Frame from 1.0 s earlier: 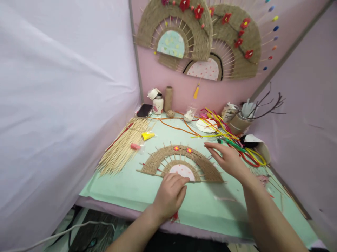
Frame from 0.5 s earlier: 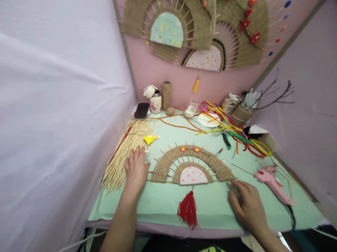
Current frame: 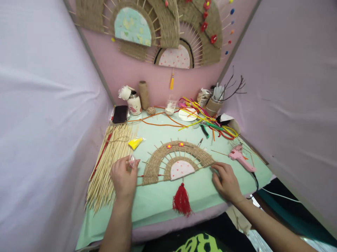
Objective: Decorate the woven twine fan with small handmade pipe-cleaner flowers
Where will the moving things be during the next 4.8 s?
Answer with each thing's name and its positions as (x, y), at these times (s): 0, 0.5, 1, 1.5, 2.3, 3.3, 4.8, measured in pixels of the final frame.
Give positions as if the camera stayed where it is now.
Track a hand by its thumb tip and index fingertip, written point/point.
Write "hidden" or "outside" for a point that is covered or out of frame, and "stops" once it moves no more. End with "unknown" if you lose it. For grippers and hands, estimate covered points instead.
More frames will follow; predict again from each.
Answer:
small bag of pink clay: (131, 163) (125, 164) (140, 144) (150, 129) (154, 135) stops
small bag of yellow clay: (135, 143) (135, 143) (135, 143) (135, 143) (139, 138) (179, 155) (145, 146)
left hand: (138, 160)/(132, 159) (130, 160)/(125, 159) (145, 149)/(136, 139) (153, 130)/(148, 124) (142, 138)/(137, 129) (175, 152)/(175, 142) (145, 144)/(140, 136)
right hand: (215, 173)/(212, 167) (217, 173)/(214, 171) (219, 176)/(216, 175) (212, 135)/(208, 131) (204, 138)/(200, 138) (183, 150)/(181, 148) (205, 132)/(201, 130)

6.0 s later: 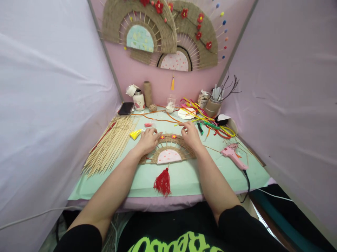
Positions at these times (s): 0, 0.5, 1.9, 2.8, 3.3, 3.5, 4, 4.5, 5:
left hand: (156, 139)/(162, 133) (149, 136)/(155, 130) (142, 132)/(137, 125) (144, 141)/(141, 136) (140, 138)/(141, 133) (136, 134)/(135, 129) (143, 135)/(142, 138) (142, 134)/(141, 135) (137, 133)/(137, 132)
right hand: (183, 129)/(178, 125) (172, 143)/(172, 137) (187, 125)/(187, 120) (186, 131)/(183, 132) (179, 128)/(180, 130) (178, 123)/(180, 125) (181, 123)/(183, 123) (180, 124)/(180, 127) (187, 122)/(187, 119)

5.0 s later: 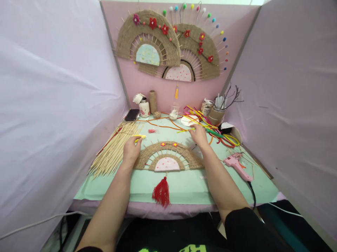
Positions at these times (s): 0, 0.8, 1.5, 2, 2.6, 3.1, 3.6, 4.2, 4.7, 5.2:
small bag of pink clay: (152, 131) (159, 133) (167, 136) (165, 137) (166, 138) (166, 139) (166, 139) (167, 137) (170, 139) (167, 140)
right hand: (189, 129)/(189, 126) (201, 127)/(198, 127) (183, 133)/(181, 132) (173, 141)/(171, 139) (175, 140)/(170, 141) (173, 140)/(171, 139) (173, 141)/(170, 137) (175, 139)/(172, 136) (173, 140)/(175, 141) (172, 142)/(174, 144)

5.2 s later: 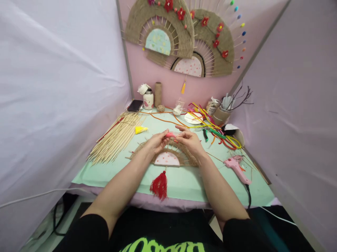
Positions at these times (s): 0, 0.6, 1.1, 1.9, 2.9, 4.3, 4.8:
small bag of pink clay: (170, 135) (171, 133) (172, 135) (174, 135) (171, 133) (171, 135) (159, 127)
left hand: (169, 129)/(169, 134) (173, 132)/(173, 134) (176, 135)/(175, 136) (175, 134)/(175, 136) (174, 133)/(172, 135) (174, 136)/(169, 135) (163, 124)/(159, 126)
right hand: (175, 137)/(178, 140) (177, 137)/(173, 132) (174, 138)/(173, 133) (174, 137)/(175, 137) unknown

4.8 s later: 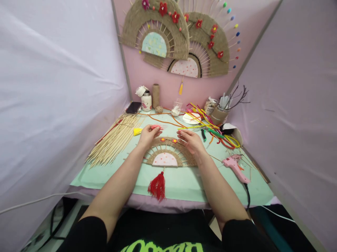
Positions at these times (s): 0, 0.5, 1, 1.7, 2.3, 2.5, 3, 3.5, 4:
tiny piece of pink clay: (179, 132) (184, 129) (174, 134) (178, 130) (177, 131) (176, 133) (171, 134) hidden hidden
left hand: (161, 125)/(157, 127) (163, 125)/(160, 122) (175, 132)/(176, 136) (164, 128)/(163, 126) (163, 127)/(165, 127) (161, 128)/(165, 126) (164, 132)/(165, 125) (154, 126)/(166, 124) (152, 124)/(167, 123)
right hand: (180, 131)/(180, 131) (183, 129)/(182, 129) (174, 134)/(173, 133) (179, 132)/(177, 132) (179, 133)/(176, 133) (177, 135)/(174, 135) (173, 137)/(170, 135) (166, 143)/(165, 132) (166, 142)/(164, 134)

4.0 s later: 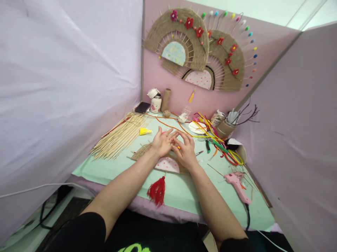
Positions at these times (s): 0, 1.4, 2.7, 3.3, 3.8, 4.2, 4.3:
tiny piece of pink clay: hidden hidden (178, 141) (191, 140) (187, 148) stops
left hand: (161, 126)/(175, 128) (159, 125)/(176, 128) (157, 123)/(173, 125) (152, 122)/(161, 122) (156, 122)/(164, 123) stops
right hand: (172, 147)/(171, 139) (172, 147)/(169, 138) (180, 141)/(177, 139) (191, 142)/(189, 140) (187, 148)/(185, 149) stops

